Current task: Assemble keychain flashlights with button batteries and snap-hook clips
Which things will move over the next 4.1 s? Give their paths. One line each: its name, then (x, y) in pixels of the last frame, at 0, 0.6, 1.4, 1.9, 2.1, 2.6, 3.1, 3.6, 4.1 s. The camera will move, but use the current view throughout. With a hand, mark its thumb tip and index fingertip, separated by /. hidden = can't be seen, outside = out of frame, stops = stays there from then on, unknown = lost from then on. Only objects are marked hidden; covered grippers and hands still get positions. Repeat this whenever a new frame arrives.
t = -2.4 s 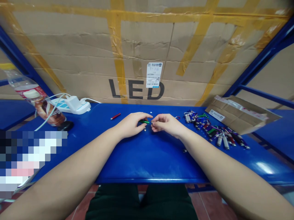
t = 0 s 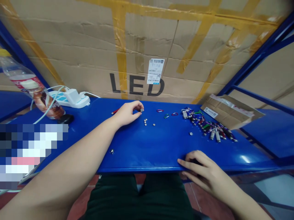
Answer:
green flashlight body: (140, 110) (145, 114) (146, 116) (146, 117) (146, 117) (146, 118) (145, 118) (138, 108) (138, 109)
silver end cap with ring: (112, 152) (112, 152) (112, 152) (112, 152) (112, 152) (112, 152) (112, 152) (112, 152) (121, 148)
left hand: (141, 113)/(143, 110) (146, 118)/(148, 116) (148, 122)/(148, 116) (149, 122)/(148, 117) (149, 122)/(148, 117) (149, 123)/(148, 117) (148, 122)/(148, 116) (139, 112)/(141, 108) (138, 112)/(140, 109)
right hand: (185, 169)/(176, 162) (178, 157)/(173, 159) (151, 117)/(150, 117) (150, 119)/(149, 120) (150, 119)/(149, 119) (150, 121)/(151, 122) (150, 120)/(149, 121) (127, 159)/(116, 152) (128, 152)/(121, 153)

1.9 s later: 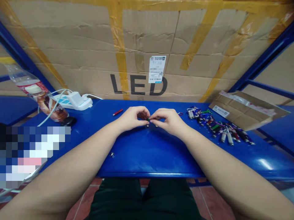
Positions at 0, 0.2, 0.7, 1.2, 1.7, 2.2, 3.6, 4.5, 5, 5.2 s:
green flashlight body: (147, 119) (147, 119) (147, 119) (146, 119) (139, 109) (139, 110) (143, 116) (146, 119) (145, 116) (145, 116)
silver end cap with ring: (113, 155) (113, 155) (113, 155) (113, 155) (113, 155) (121, 151) hidden hidden (160, 120) (160, 120)
silver button battery: (157, 126) (157, 126) (157, 126) (157, 126) (157, 126) (157, 126) (154, 122) (149, 120) hidden hidden
left hand: (150, 124)/(149, 118) (150, 124)/(149, 118) (150, 124)/(149, 118) (149, 123)/(149, 117) (139, 113)/(141, 109) (139, 113)/(141, 110) (143, 119)/(146, 116) (147, 123)/(148, 118) (147, 121)/(149, 117) (148, 120)/(147, 118)
right hand: (151, 120)/(150, 121) (151, 120)/(150, 121) (151, 122)/(152, 123) (151, 122)/(151, 122) (126, 164)/(115, 156) (128, 156)/(121, 157) (155, 123)/(154, 122) (151, 121)/(150, 120) (170, 108)/(168, 108) (177, 112)/(173, 113)

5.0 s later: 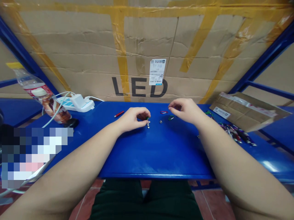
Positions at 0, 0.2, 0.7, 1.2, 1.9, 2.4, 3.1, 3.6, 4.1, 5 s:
silver end cap with ring: (161, 122) (161, 122) (161, 122) (161, 121) (155, 117) (154, 118) (155, 117) (153, 117) (154, 117) (157, 119)
left hand: (148, 122)/(150, 119) (149, 122)/(148, 119) (149, 121)/(148, 116) (148, 119)/(150, 116) (152, 118)/(154, 117) (154, 118)/(153, 119) (154, 118)/(156, 114) (154, 117)/(153, 121) (155, 118)/(154, 121) (158, 116)/(148, 126)
right hand: (171, 109)/(169, 110) (177, 114)/(174, 114) (168, 114)/(164, 114) (164, 118)/(162, 118) (156, 118)/(157, 118) (155, 118)/(155, 121) (154, 117)/(158, 116) (155, 119)/(156, 120) (153, 116)/(157, 123) (155, 120)/(161, 124)

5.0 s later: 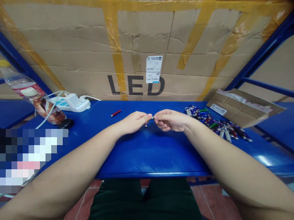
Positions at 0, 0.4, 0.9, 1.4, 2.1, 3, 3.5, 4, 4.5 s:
green flashlight body: (147, 119) (148, 122) (145, 116) (146, 116) (142, 114) (144, 114) (142, 114) (142, 110) (142, 111)
silver end cap with ring: (153, 118) (152, 121) (151, 117) (151, 116) (148, 114) (149, 113) (148, 112) (148, 108) (147, 108)
green snap-hook clip: hidden hidden hidden hidden (167, 117) (152, 113) (150, 112) (151, 110) (151, 109)
left hand: (155, 115)/(145, 124) (157, 119)/(145, 126) (151, 118)/(146, 122) (150, 117)/(145, 122) (148, 115)/(147, 117) (149, 115)/(150, 117) (150, 115)/(149, 112) (149, 108)/(146, 112) (150, 108)/(148, 111)
right hand: (152, 118)/(158, 123) (152, 125)/(157, 128) (151, 115)/(156, 121) (150, 114)/(154, 121) (171, 118)/(166, 118) (155, 114)/(152, 110) (152, 113)/(151, 113) (151, 116)/(148, 106) (152, 116)/(148, 104)

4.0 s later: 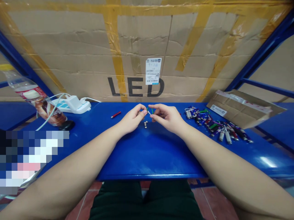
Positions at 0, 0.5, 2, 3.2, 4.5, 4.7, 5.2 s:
green flashlight body: (142, 112) (142, 112) (146, 120) (172, 105) (185, 114) stops
red flashlight body: (116, 114) (116, 114) (116, 114) (116, 114) (119, 112) (119, 114) (136, 115)
silver end cap with ring: (147, 109) (147, 109) (150, 118) (174, 100) hidden hidden hidden
green snap-hook clip: (151, 111) (150, 110) (152, 118) (177, 95) (183, 110) stops
left hand: (148, 110)/(145, 113) (149, 110)/(148, 112) (154, 117)/(150, 121) (148, 119)/(148, 118) (117, 119)/(119, 112) (116, 120)/(119, 113) (132, 120)/(139, 116)
right hand: (151, 117)/(147, 107) (151, 117)/(148, 106) (150, 123)/(151, 118) (178, 96)/(179, 91) (186, 110)/(184, 110) (176, 109)/(172, 109) (147, 125)/(139, 126)

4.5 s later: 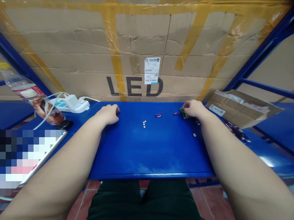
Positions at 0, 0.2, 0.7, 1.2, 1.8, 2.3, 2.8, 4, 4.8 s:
red flashlight body: (118, 112) (118, 113) (134, 115) (136, 117) (139, 119) stops
left hand: (115, 119)/(118, 112) (115, 120)/(118, 113) (130, 120)/(137, 116) (136, 121)/(140, 120) (139, 122)/(143, 121) stops
right hand: (185, 110)/(183, 110) (174, 109)/(170, 109) (145, 125)/(138, 126) (150, 125)/(149, 126) (145, 120)/(144, 120) (145, 121)/(146, 121) (150, 126)/(147, 125) (147, 122)/(145, 121) (149, 126)/(149, 126)

